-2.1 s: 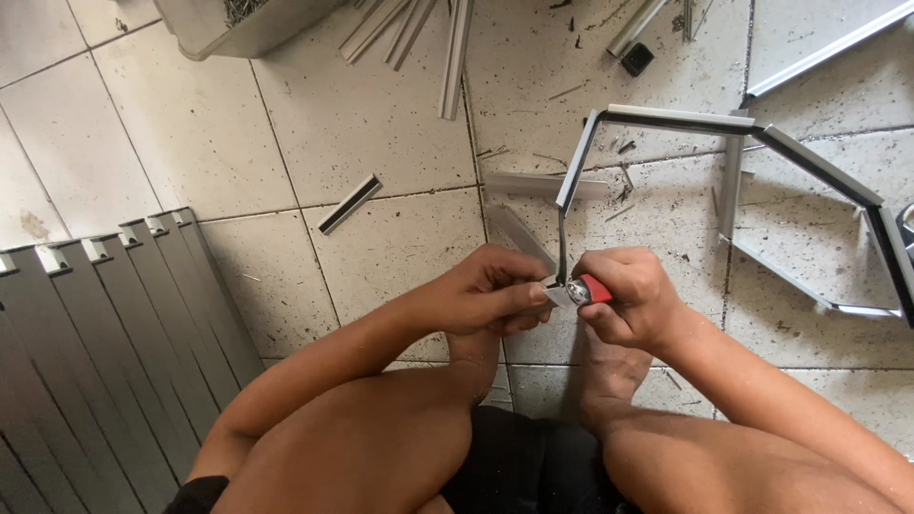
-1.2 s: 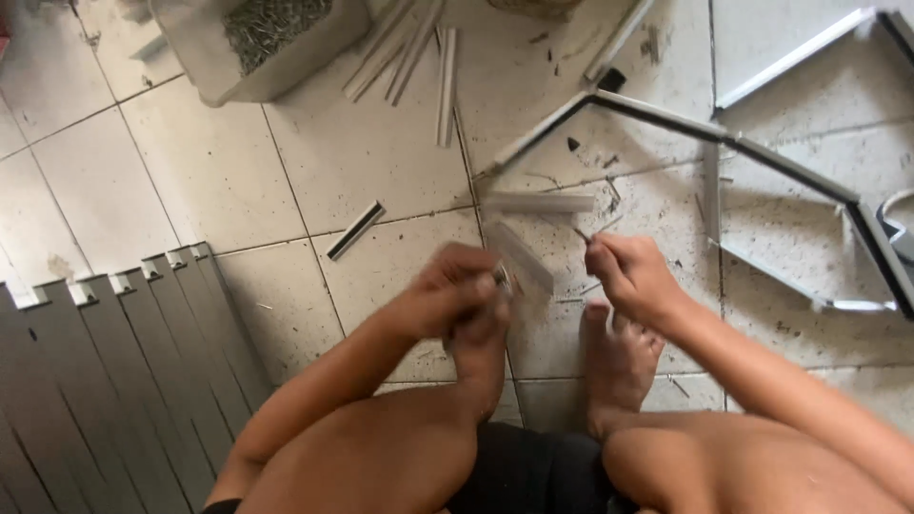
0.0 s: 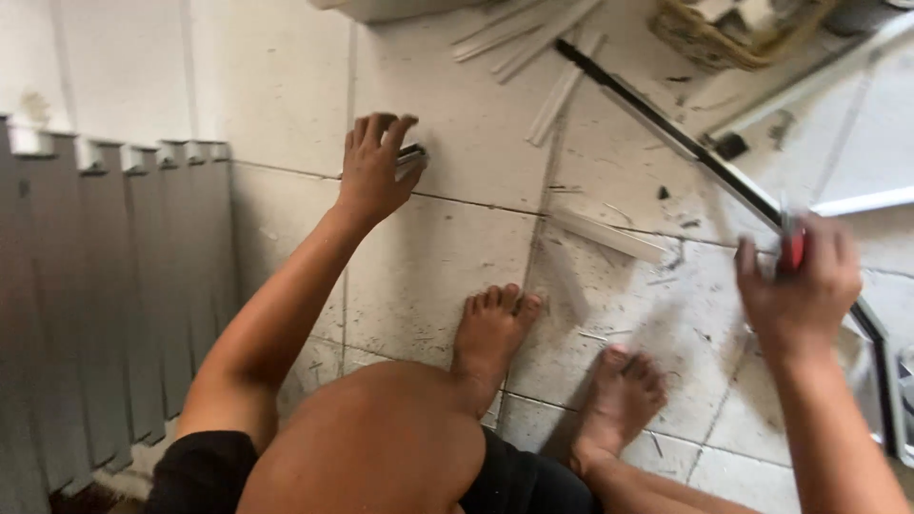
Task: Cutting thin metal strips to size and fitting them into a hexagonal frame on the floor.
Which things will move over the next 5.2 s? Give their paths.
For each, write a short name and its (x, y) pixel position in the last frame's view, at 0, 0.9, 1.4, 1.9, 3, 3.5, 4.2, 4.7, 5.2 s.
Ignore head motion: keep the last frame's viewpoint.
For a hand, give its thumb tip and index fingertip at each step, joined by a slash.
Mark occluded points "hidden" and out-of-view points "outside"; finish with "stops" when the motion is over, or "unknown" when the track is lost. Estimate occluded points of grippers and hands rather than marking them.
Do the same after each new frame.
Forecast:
red utility knife: (793, 248) (848, 293) (741, 275) (789, 265) (750, 278) (733, 273) (724, 269) stops
long chain of aluminium segments on black rubber strip: (743, 186) (787, 255) (826, 234) (847, 220) (830, 197) (830, 194) (828, 194) (831, 199) (824, 201)
short aluminium piece with black insert: (406, 153) (381, 158) stops
left hand: (417, 162)/(414, 119) (658, 278)/(665, 280) (647, 277)/(642, 304) (656, 286)/(637, 307) (652, 274)/(646, 303) (643, 270)/(640, 299) (638, 266)/(633, 299) (646, 265)/(639, 297) (646, 262)/(638, 293)
right hand: (751, 244)/(793, 217) (775, 285)/(783, 287) (685, 262)/(689, 283) (746, 243)/(745, 256) (701, 259)/(701, 271) (679, 258)/(685, 268) (663, 266)/(675, 280) (670, 253)/(668, 267) (668, 256)/(678, 263)

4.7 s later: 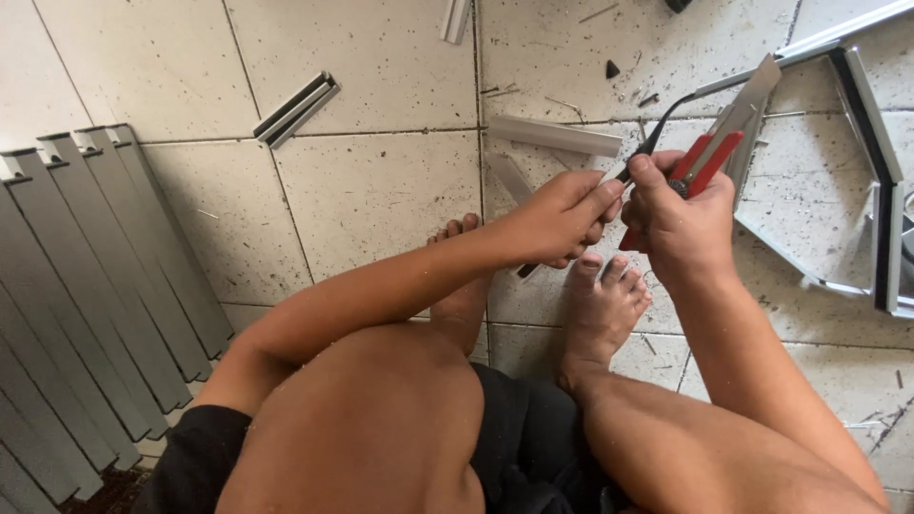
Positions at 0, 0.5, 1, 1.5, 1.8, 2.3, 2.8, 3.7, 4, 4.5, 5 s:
red utility knife: (706, 157) (708, 154) (706, 154) (697, 152) (700, 155) (700, 165) (690, 164) (681, 169) (693, 162) (715, 153) (737, 160)
long chain of aluminium segments on black rubber strip: (834, 50) (825, 56) (829, 52) (828, 51) (851, 57) (846, 55) (847, 54) (859, 62) (883, 70) outside outside
short aluminium piece with black insert: (583, 211) (579, 211) (582, 213) (579, 219) (583, 223) (589, 227) (584, 229) (570, 240) (580, 226) (606, 220) (598, 224)
left hand: (611, 177)/(608, 217) (611, 174)/(607, 213) (622, 185)/(605, 221) (621, 190)/(604, 226) (609, 190)/(597, 235) (604, 183)/(600, 238) (599, 183)/(593, 238) (605, 185)/(604, 228) (596, 227)/(616, 202) (567, 279)/(613, 235) (555, 290)/(602, 214)
right hand: (641, 155)/(641, 172) (639, 159)/(651, 166) (642, 160)/(652, 171) (636, 174)/(652, 187) (632, 175)/(652, 181) (632, 174)/(640, 184) (626, 177)/(638, 187) (624, 177)/(639, 185) (641, 165)/(650, 175) (657, 152)/(660, 163) (673, 159)/(675, 164)

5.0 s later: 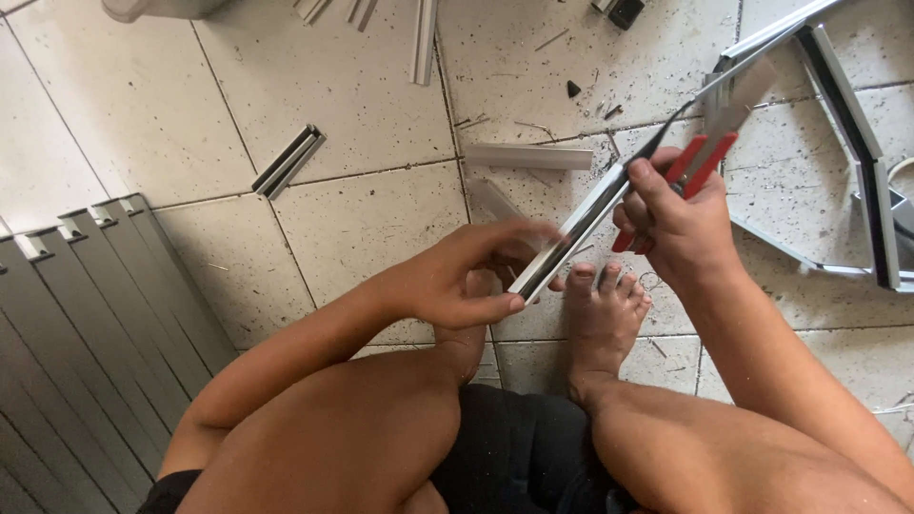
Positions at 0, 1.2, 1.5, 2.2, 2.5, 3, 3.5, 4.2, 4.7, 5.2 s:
red utility knife: (700, 160) (614, 256) (613, 257) (613, 261) (613, 257) (623, 258) (797, 164) (757, 252) (838, 249) (722, 201)
long chain of aluminium segments on black rubber strip: (810, 34) (837, 104) (835, 105) (842, 108) (843, 111) (863, 95) (863, 95) (704, 272) (702, 204) (791, 153)
short aluminium piece with black insert: (568, 236) (573, 242) (572, 244) (576, 245) (574, 247) (575, 248) (344, 141) (346, 153) stops
short aluminium piece with black insert: hidden hidden hidden hidden hidden hidden hidden (647, 243) (628, 222) (629, 226)
left hand: (525, 303)/(564, 226) (575, 228)/(569, 256) (574, 232)/(569, 256) (577, 235)/(570, 261) (579, 240)/(575, 267) (567, 237)/(559, 267) (363, 143)/(347, 120) (639, 299)/(650, 252) (634, 222)/(657, 248) (643, 225)/(656, 259)
right hand: (638, 165)/(643, 170) (612, 267)/(598, 247) (608, 272)/(599, 250) (609, 277)/(593, 261) (606, 280)/(598, 253) (633, 271)/(618, 284) (767, 123)/(798, 104) (708, 287)/(700, 248) (771, 226)/(789, 225) (683, 184)/(663, 193)

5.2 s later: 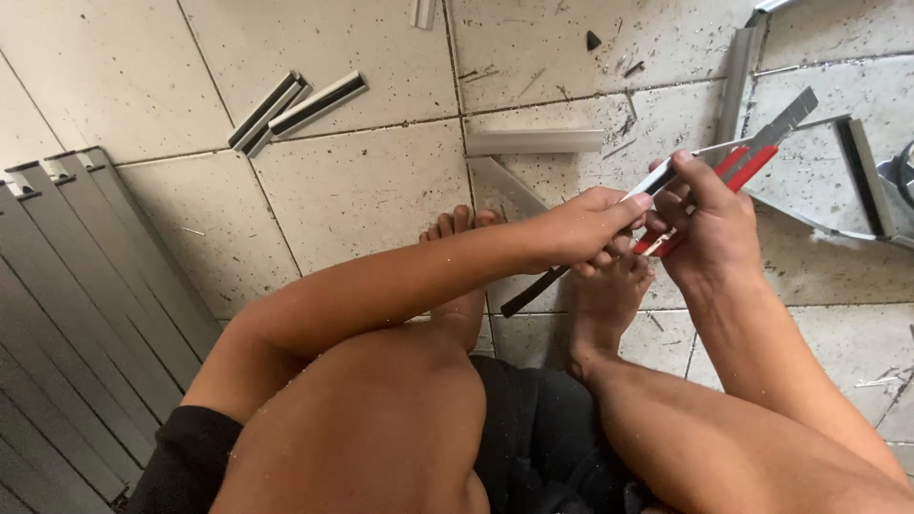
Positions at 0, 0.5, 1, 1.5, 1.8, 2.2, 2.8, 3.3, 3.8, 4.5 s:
red utility knife: (728, 176) (741, 164) (760, 159) (727, 176) (728, 166) (734, 161) (731, 158) (735, 155) (726, 146) (722, 150)
long chain of aluminium segments on black rubber strip: (828, 123) (791, 114) (790, 110) (765, 104) (764, 97) (766, 90) (772, 87) (783, 83) (787, 77) (775, 76)
short aluminium piece with black insert: (628, 200) (627, 201) (625, 205) (618, 196) (619, 195) (625, 190) (627, 188) (631, 184) (634, 177) (627, 171)
left hand: (644, 199)/(653, 236) (642, 199)/(632, 237) (637, 210)/(621, 245) (631, 196)/(617, 232) (631, 191)/(618, 229) (634, 187)/(622, 226) (635, 180)/(616, 229) (644, 173)/(617, 228) (642, 162)/(620, 219) (641, 156)/(622, 215)
right hand: (690, 157)/(666, 165) (708, 134)/(688, 148) (727, 124)/(705, 136) (678, 169)/(671, 163) (673, 158)/(678, 160) (679, 148)/(681, 149) (677, 143)/(679, 150) (686, 131)/(690, 138) (684, 119)/(678, 130) (671, 125)/(663, 137)

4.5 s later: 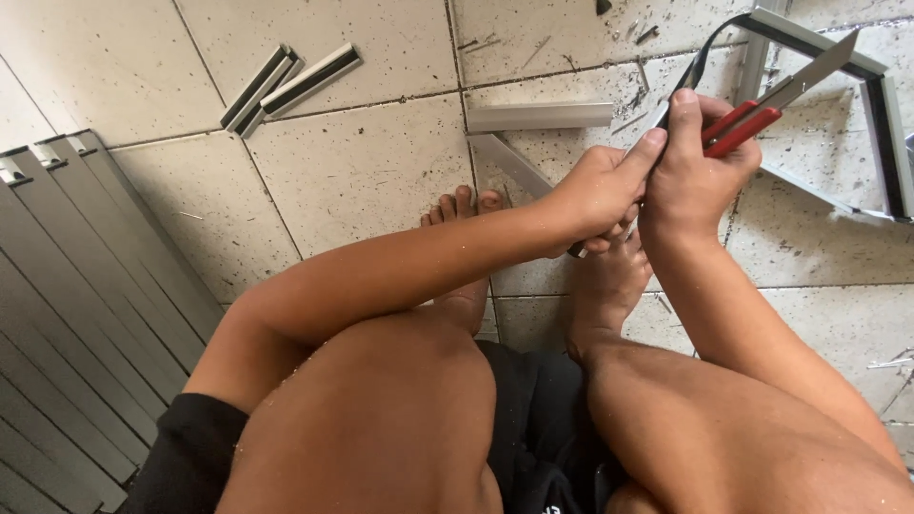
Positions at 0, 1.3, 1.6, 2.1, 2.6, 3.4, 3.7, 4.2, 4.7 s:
red utility knife: (743, 126) (777, 97) (771, 97) (726, 142) (715, 170) (668, 181) (664, 184) (710, 125) (792, 128)
long chain of aluminium segments on black rubber strip: (814, 40) (787, 60) (784, 53) (808, 88) (842, 91) (827, 106) (817, 113) (766, 80) (751, 101)
short aluminium piece with black insert: (640, 150) (636, 149) (633, 148) (607, 152) (621, 153) (618, 168) (616, 177) (624, 184) (328, 40)
left hand: (655, 133)/(633, 197) (642, 127)/(640, 179) (639, 126)/(638, 178) (620, 132)/(621, 164) (631, 148)/(615, 181) (618, 157)/(624, 185) (617, 164)/(628, 195) (605, 172)/(613, 202) (334, 46)/(332, 25)
right hand: (687, 99)/(678, 112) (704, 83)/(708, 87) (695, 83)/(701, 88) (653, 124)/(656, 127) (638, 153)/(642, 156) (661, 190)/(656, 202) (654, 200)/(667, 210) (716, 134)/(691, 179) (768, 158)/(802, 109)

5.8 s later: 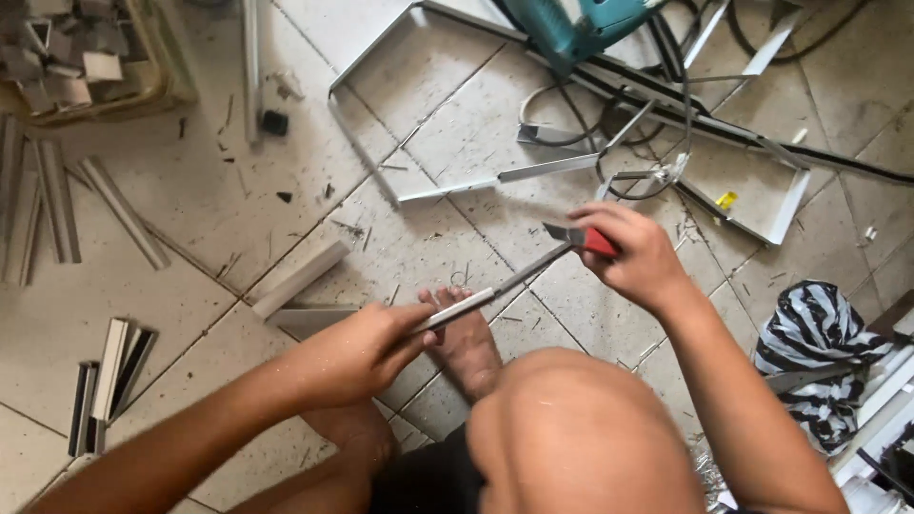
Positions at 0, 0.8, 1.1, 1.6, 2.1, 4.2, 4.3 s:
red utility knife: (588, 240) (665, 200) (685, 202) (735, 179) (752, 144) (758, 175) (756, 173)
long chain of aluminium segments on black rubber strip: (550, 257) (618, 165) (659, 135) (621, 113) (443, 119) (447, 212) (448, 211)
left hand: (427, 341)/(440, 339) (548, 226)/(540, 225) (640, 178)/(656, 172) (357, 354)/(352, 334) (322, 355)/(313, 342) unknown
right hand: (581, 250)/(572, 230) (635, 182)/(640, 193) (656, 189)/(662, 182) (706, 166)/(704, 159) (734, 127)/(741, 135) (726, 185)/(733, 192) (724, 184)/(732, 189)

